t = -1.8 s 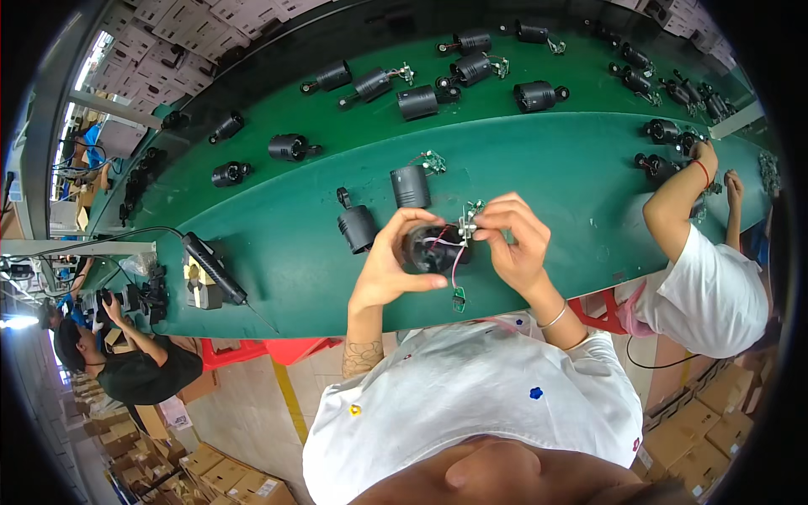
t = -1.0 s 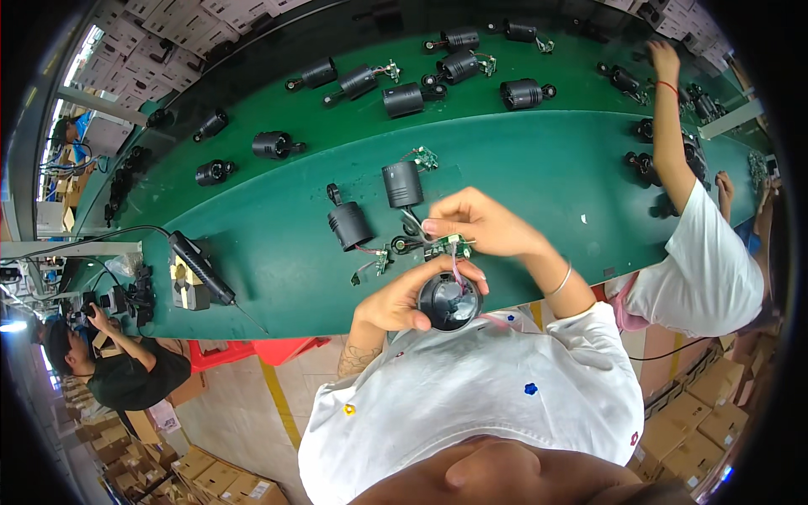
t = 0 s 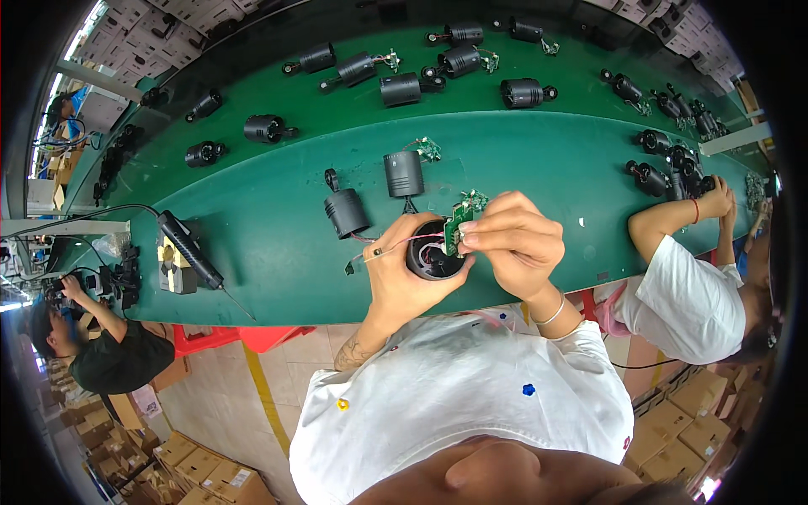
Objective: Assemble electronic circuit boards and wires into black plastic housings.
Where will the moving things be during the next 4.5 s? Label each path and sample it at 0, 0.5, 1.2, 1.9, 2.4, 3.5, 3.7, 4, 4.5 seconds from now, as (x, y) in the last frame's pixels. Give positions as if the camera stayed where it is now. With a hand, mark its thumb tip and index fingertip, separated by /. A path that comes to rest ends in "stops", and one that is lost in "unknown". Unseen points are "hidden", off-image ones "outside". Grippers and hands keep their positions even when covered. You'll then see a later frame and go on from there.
black cylindrical housing with circuit board: (433, 252) (438, 248) (452, 251) (467, 250) (473, 237) (488, 212) (494, 211) (492, 222) (504, 225)
left hand: (463, 267)/(435, 223) (462, 254)/(449, 213) (465, 261)/(464, 225) (475, 258)/(476, 225) (480, 248)/(459, 185) (492, 223)/(466, 173) (487, 221)/(472, 180) (494, 225)/(475, 196) (492, 220)/(476, 201)
right hand: (468, 242)/(463, 243) (457, 261)/(448, 265) (467, 257)/(455, 258) (480, 256)/(464, 254) (474, 244)/(475, 217) (490, 227)/(502, 204) (495, 220)/(500, 205) (485, 231)/(488, 220) (481, 240)/(488, 235)

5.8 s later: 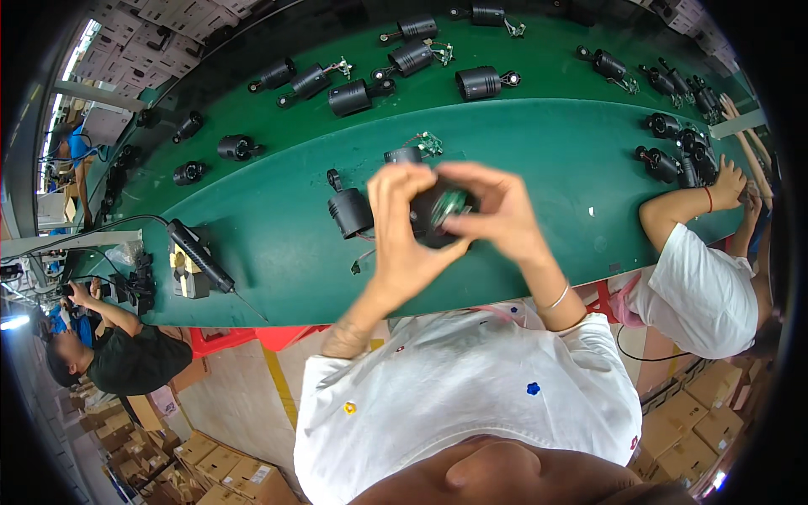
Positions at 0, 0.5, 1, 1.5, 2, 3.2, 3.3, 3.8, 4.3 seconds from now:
black cylindrical housing with circuit board: (441, 212) (565, 88) (567, 77) stops
black cylindrical housing with circuit board: (309, 81) (315, 90) (340, 161) (399, 230) (415, 236) (460, 272) (472, 271) (471, 263) (467, 259)
left hand: (460, 220)/(424, 171) (309, 99)/(305, 76) (354, 177)/(318, 144) (421, 239)/(378, 207) (439, 228)/(391, 214) (472, 323)/(491, 237) (485, 309)/(501, 240) (475, 286)/(495, 240) (484, 280)/(476, 221)
right hand: (448, 225)/(443, 170) (555, 93)/(571, 74) (486, 160)/(482, 124) (482, 230)/(477, 203) (480, 223)/(478, 203) (510, 208)/(511, 161) (504, 205)/(503, 165) (489, 208)/(487, 198) (501, 201)/(501, 189)

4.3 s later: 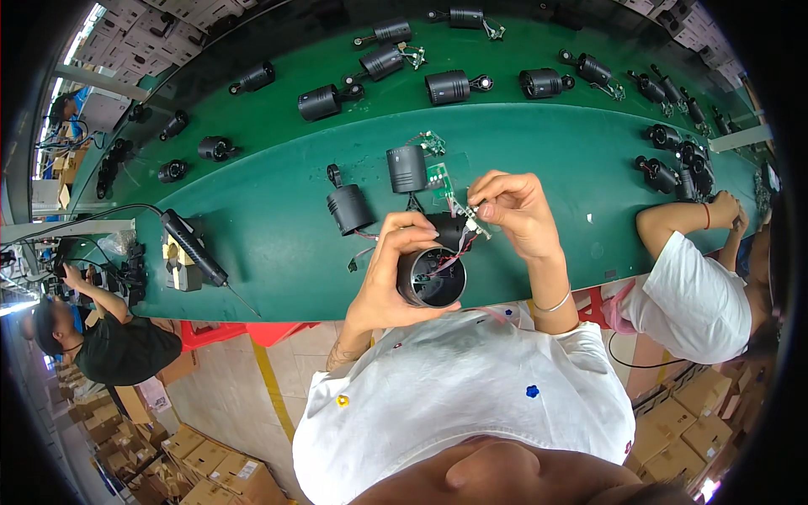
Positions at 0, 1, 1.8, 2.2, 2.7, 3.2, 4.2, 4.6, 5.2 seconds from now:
black cylindrical housing with circuit board: (432, 276) (452, 265) (463, 264) (459, 256) (455, 244) (460, 241) (467, 231) (470, 230) (470, 225)
left hand: (451, 298)/(441, 238) (464, 307)/(462, 226) (461, 312)/(459, 220) (476, 290)/(464, 225) (480, 260)/(464, 221) (481, 252)/(468, 217) (481, 244)/(473, 208) (480, 245)/(474, 210) (492, 232)/(443, 155)
right hand: (472, 217)/(472, 204) (474, 226)/(474, 209) (474, 235)/(472, 224) (477, 239)/(472, 231) (477, 251)/(466, 251) (475, 246)/(466, 247) (475, 234)/(470, 235) (484, 236)/(478, 234) (477, 236)/(467, 197)

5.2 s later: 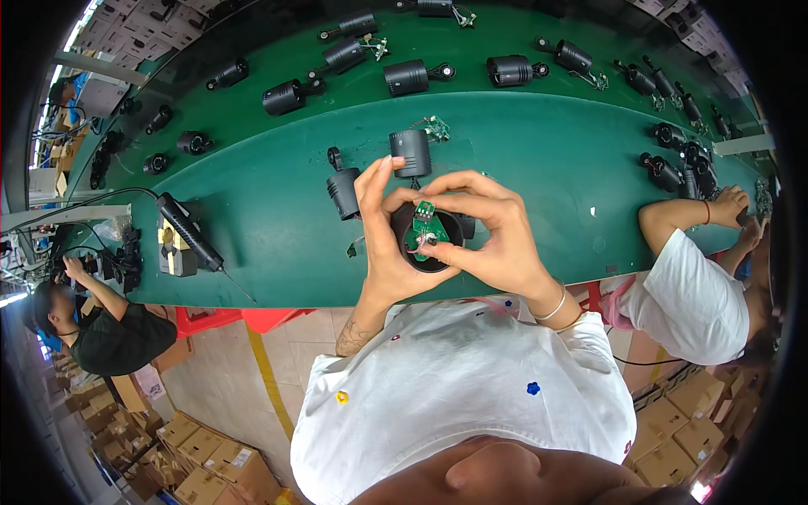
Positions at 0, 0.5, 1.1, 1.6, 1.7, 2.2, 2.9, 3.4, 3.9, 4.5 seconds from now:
black cylindrical housing with circuit board: (428, 236) (436, 232) (447, 218) (448, 224) (454, 225) (459, 228) (461, 229) (463, 228) (460, 224) (456, 216)
left hand: (456, 243)/(397, 162) (458, 243)/(402, 155) (466, 241)/(438, 178) (461, 221)/(436, 205) (461, 219)/(440, 207) (473, 228)/(450, 212) (476, 220)/(449, 209) (473, 216)/(450, 211) (471, 216)/(445, 204) (472, 213)/(436, 192)
right hand: (436, 248)/(425, 206) (434, 241)/(421, 204) (450, 227)/(454, 210) (444, 238)/(447, 233) (448, 239)/(450, 237) (455, 244)/(458, 242) (450, 250)/(459, 247) (441, 248)/(433, 188) (446, 247)/(434, 184) (452, 237)/(436, 179)

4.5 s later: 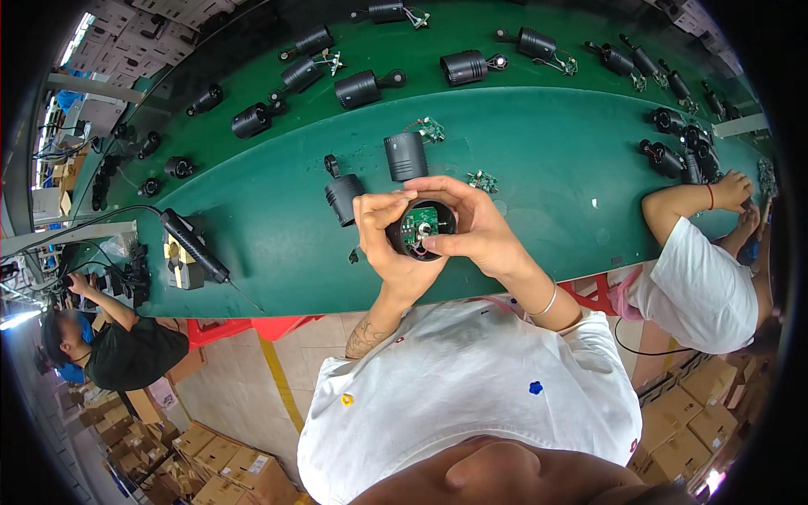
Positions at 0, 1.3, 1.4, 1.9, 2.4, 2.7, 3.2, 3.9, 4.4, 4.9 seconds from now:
black cylindrical housing with circuit board: (423, 229) (596, 65) (595, 71) (573, 88) stops
black cylindrical housing with circuit board: (300, 74) (300, 74) (317, 72) (360, 32) (399, 46) (401, 53) (395, 57) (323, 225) (318, 248) (300, 254)
black cylindrical housing with circuit board: (386, 10) (386, 10) (386, 10) (386, 10) (403, 33) (402, 37) (387, 39) (291, 176) (297, 218) (300, 215)
black cylindrical housing with circuit board: (537, 45) (537, 45) (537, 45) (537, 45) (555, 70) (539, 67) (546, 125) (535, 181) (516, 177) (523, 179)
left hand: (448, 221)/(406, 204) (345, 112)/(330, 89) (326, 86)/(313, 67) (361, 59)/(346, 33) (389, 66)/(390, 37) (386, 77)/(390, 52) (379, 79)/(382, 53) (309, 239)/(303, 205) (307, 269)/(301, 243) (300, 272)/(285, 245)
right hand: (428, 248)/(408, 189) (586, 68)/(602, 62) (586, 72)/(604, 65) (587, 158)/(602, 139) (547, 91)/(553, 69) (530, 86)/(540, 63) (524, 143)/(537, 113) (534, 213)/(548, 178) (500, 197)/(515, 162) (510, 192)/(527, 157)

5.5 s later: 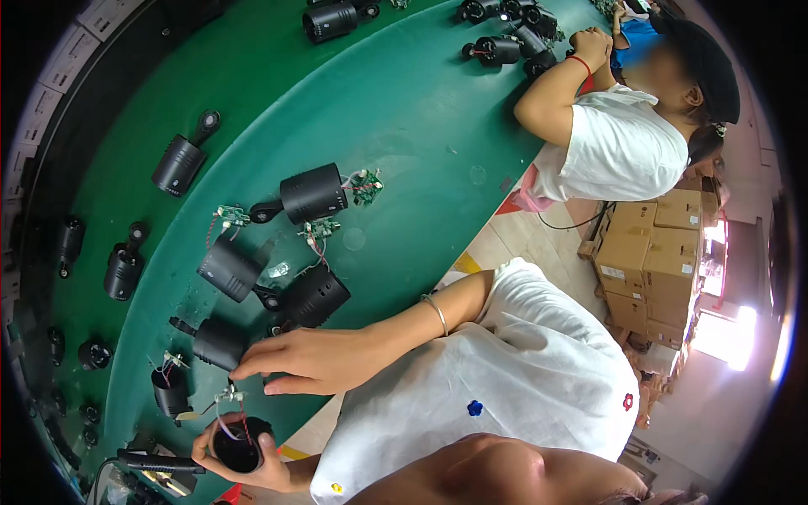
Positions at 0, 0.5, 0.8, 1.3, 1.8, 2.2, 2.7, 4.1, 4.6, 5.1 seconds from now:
black cylindrical housing with circuit board: (240, 444) (318, 420) (330, 409) (347, 372) (348, 371) (364, 373) (335, 390) (362, 386) (340, 366) (330, 358)
left hand: (261, 430)/(212, 426) (358, 428)/(301, 391) (374, 431)/(331, 388) (395, 381)/(303, 350) (391, 374)/(305, 350) (406, 383)/(364, 330) (322, 426)/(294, 315) (408, 398)/(321, 337) (377, 330)/(275, 347) (348, 317)/(257, 337)
right hand: (275, 387)/(248, 381) (292, 348)/(271, 353) (312, 335)/(287, 329) (343, 279)/(339, 276) (333, 278)/(346, 275) (317, 288)/(361, 278) (322, 306)/(307, 299) (363, 331)/(356, 326) (360, 334)/(356, 341) (361, 347)/(349, 362)

